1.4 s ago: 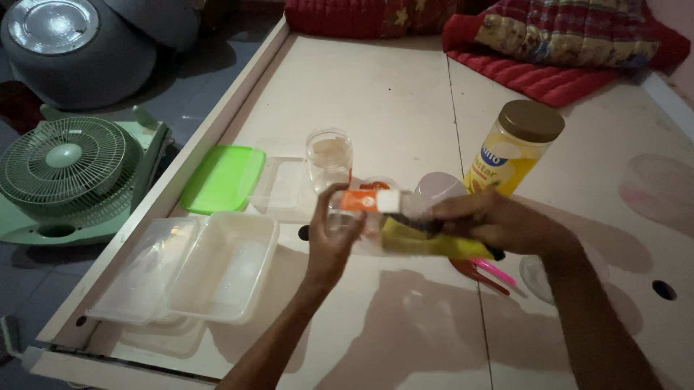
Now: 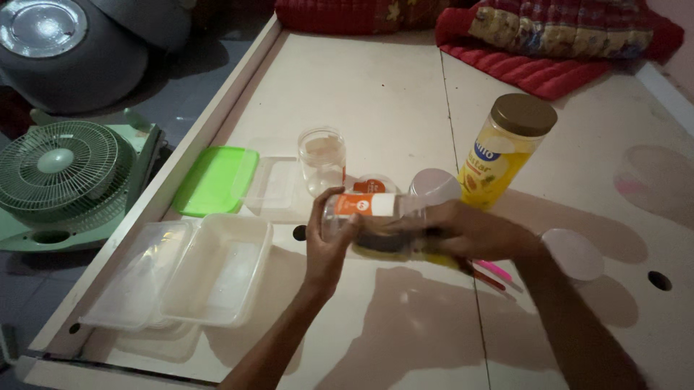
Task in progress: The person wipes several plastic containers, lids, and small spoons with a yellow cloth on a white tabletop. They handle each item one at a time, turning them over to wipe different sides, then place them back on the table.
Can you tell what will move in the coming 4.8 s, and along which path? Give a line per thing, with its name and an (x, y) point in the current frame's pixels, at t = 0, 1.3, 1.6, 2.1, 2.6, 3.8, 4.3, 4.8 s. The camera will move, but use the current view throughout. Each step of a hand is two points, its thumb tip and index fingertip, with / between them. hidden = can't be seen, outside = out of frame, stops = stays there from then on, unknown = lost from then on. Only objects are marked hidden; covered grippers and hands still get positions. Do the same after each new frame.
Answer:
clear jar with orange label: (374, 225) (375, 228) (386, 239) (384, 237) (382, 242) (375, 241) (364, 225) (350, 197)
yellow cloth with black trim: (396, 239) (408, 246) (403, 258) (406, 256) (410, 260) (379, 250) (404, 243) (427, 171)
left hand: (357, 217)/(343, 188) (363, 228)/(345, 196) (370, 234)/(353, 203) (365, 235)/(349, 205) (360, 233)/(346, 206) (348, 216)/(352, 200) (331, 207)/(337, 199) (305, 203)/(334, 200)
right hand: (420, 245)/(399, 226) (425, 257)/(399, 244) (437, 260)/(391, 239) (426, 261)/(377, 235) (430, 267)/(376, 243) (391, 261)/(349, 245) (417, 258)/(385, 227) (438, 187)/(434, 144)

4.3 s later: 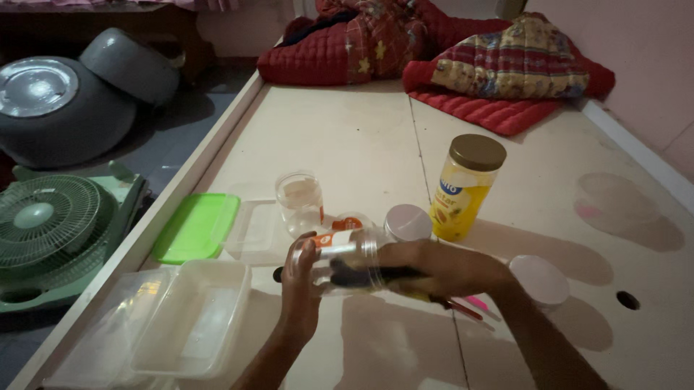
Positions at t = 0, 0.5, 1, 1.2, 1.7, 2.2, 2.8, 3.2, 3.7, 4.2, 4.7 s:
clear jar with orange label: (343, 261) (329, 235) (328, 229) (324, 227) (353, 251) (415, 305) (398, 294) (382, 277) (388, 274) (396, 279) (395, 276)
yellow cloth with black trim: (380, 277) (395, 208) (366, 231) (355, 249) (384, 239) (465, 291) (452, 320) (442, 328) (415, 377) (429, 340) (422, 360)
left hand: (309, 245)/(316, 237) (284, 242)/(314, 238) (318, 248)/(335, 237) (311, 246)/(330, 235) (345, 265)/(358, 250) (409, 326)/(399, 291) (400, 310)/(383, 290) (378, 290)/(375, 284) (409, 317)/(392, 290) (413, 330)/(399, 288) (413, 326)/(398, 286)
right hand: (391, 292)/(361, 262) (405, 223)/(400, 183) (365, 266)/(363, 199) (362, 288)/(349, 216) (376, 272)/(390, 199) (462, 311)/(476, 284) (451, 338)/(460, 308) (440, 351)/(449, 313) (417, 355)/(410, 313) (437, 319)/(427, 294) (430, 336)/(424, 294)

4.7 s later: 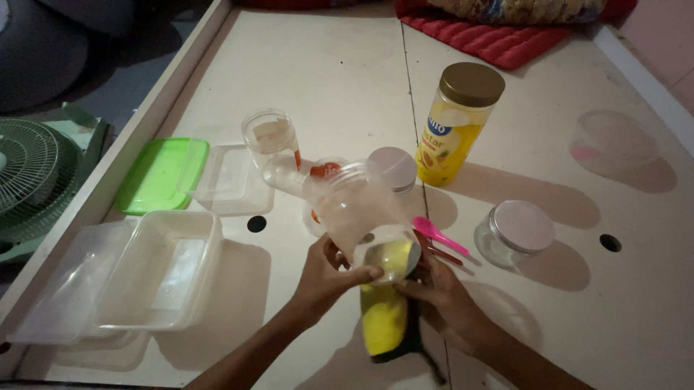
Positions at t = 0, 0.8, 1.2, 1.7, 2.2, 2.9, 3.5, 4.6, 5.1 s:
clear jar with orange label: (363, 221) (376, 245) (374, 248) (379, 248) (380, 241) (362, 229) (315, 197) (294, 190) (267, 191)
yellow cloth with black trim: (390, 303) (421, 277) (435, 276) (444, 275) (428, 260) (424, 285) (375, 309) (369, 318) (369, 318)
left hand: (379, 272)/(368, 232) (363, 273)/(368, 248) (355, 276)/(370, 257) (361, 274)/(370, 261) (377, 274)/(366, 228) (374, 255)/(345, 222) (336, 231)/(299, 198) (249, 189)/(216, 203) (234, 197)/(221, 212)
right hand: (398, 280)/(397, 239) (419, 266)/(424, 244) (437, 265)/(428, 233) (445, 259)/(426, 235) (428, 250)/(432, 230) (418, 279)/(420, 256) (396, 350)/(376, 320) (295, 215)/(302, 180) (264, 217)/(269, 183)

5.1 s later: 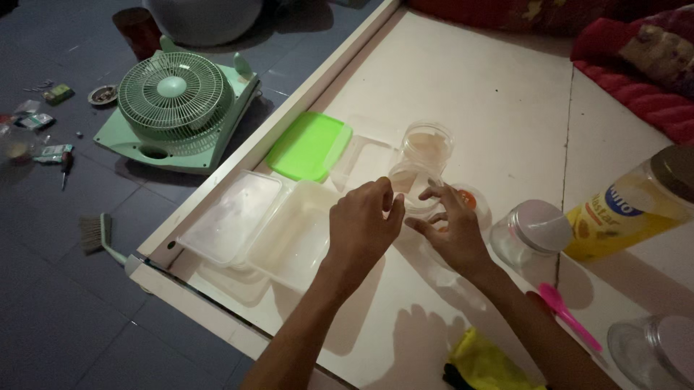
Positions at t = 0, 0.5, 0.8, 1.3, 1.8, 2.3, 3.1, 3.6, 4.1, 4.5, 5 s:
clear jar with orange label: (411, 195) (405, 194) (432, 200) stops
yellow cloth with black trim: (486, 365) (486, 365) (486, 365) (495, 366) (586, 389) (565, 354) (561, 386) (561, 378) (551, 358) (555, 386) outside
left hand: (402, 197)/(384, 207) (410, 206)/(389, 215) (443, 225)/(419, 226) (498, 323)/(501, 315) (511, 336)/(520, 334) (510, 316)/(492, 315) (527, 325)/(497, 338) (532, 329)/(518, 321) (490, 319)/(501, 301) (509, 330)/(540, 323) outside
right hand: (408, 222)/(422, 190) (407, 229)/(428, 174) (469, 251)/(479, 205) outside/(497, 354) (579, 358)/(563, 323) (573, 332)/(555, 315) (550, 387)/(529, 338) (539, 362)/(535, 351) (545, 366)/(539, 322) outside/(623, 344) outside

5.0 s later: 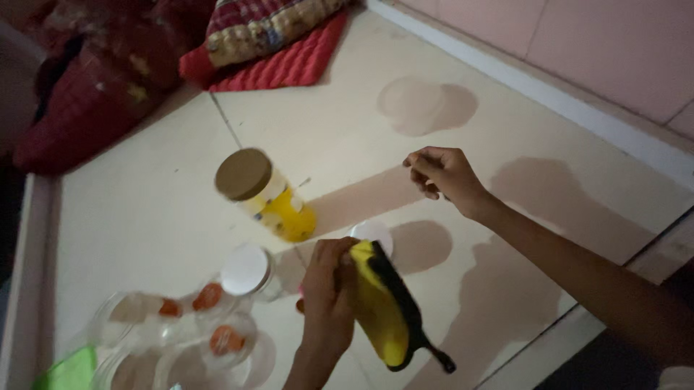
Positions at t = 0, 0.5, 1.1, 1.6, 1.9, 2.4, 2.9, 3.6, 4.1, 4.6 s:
yellow cloth with black trim: (385, 305) (423, 260) (420, 264) (340, 324) outside outside outside (308, 278) (301, 294) (306, 289)
round translucent lid: (410, 100) (403, 103) (403, 113) (376, 151) (313, 193) (276, 323) (275, 341) (246, 368) (241, 367) (210, 377)
round clear plastic tub: (414, 112) (408, 115) (408, 124) (379, 162) (316, 204) (282, 329) (283, 349) (254, 382) stops
left hand: (347, 257)/(355, 242) (399, 223)/(404, 218) (397, 230)/(401, 218) (310, 304)/(313, 281) (202, 383)/(204, 356) outside outside (202, 368)/(202, 373) (206, 370)/(206, 379) (181, 376)/outside
right hand: (412, 160)/(407, 170) (422, 125)/(416, 139) (418, 136)/(415, 145) (402, 164)/(402, 172) (361, 210)/(368, 223) (315, 325)/(322, 329) (309, 349)/(334, 361) (303, 282)/(307, 274) (290, 295)/(300, 275) (297, 289)/(304, 276)

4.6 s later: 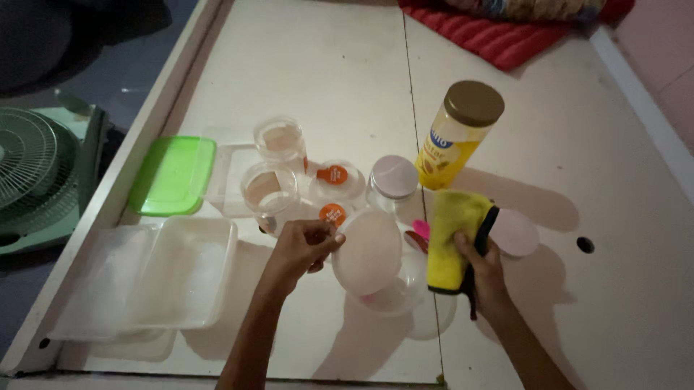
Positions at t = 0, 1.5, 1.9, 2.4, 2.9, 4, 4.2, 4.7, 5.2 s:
yellow cloth with black trim: (459, 241) (333, 204) (358, 184) (359, 213) (367, 179) (395, 174) (423, 161) (378, 201) (370, 221)
round translucent lid: (369, 252) (349, 167) (338, 186) (342, 187) (346, 188) (347, 189) (339, 189) (349, 205) (347, 225)
left hand: (342, 235)/(333, 248) (323, 214)/(324, 213) (325, 217)/(325, 214) (326, 220)/(328, 216) (325, 218)/(330, 216) (324, 223)/(321, 224) (325, 230)/(328, 231) (328, 230)/(331, 227) (319, 226)/(322, 225)
right hand: (459, 236)/(455, 228) (361, 219)/(351, 191) (374, 210)/(361, 180) (375, 226)/(356, 194) (381, 199)/(367, 172) (404, 194)/(393, 164) (439, 183)/(431, 145) (401, 216)/(378, 182) (379, 254)/(368, 208)

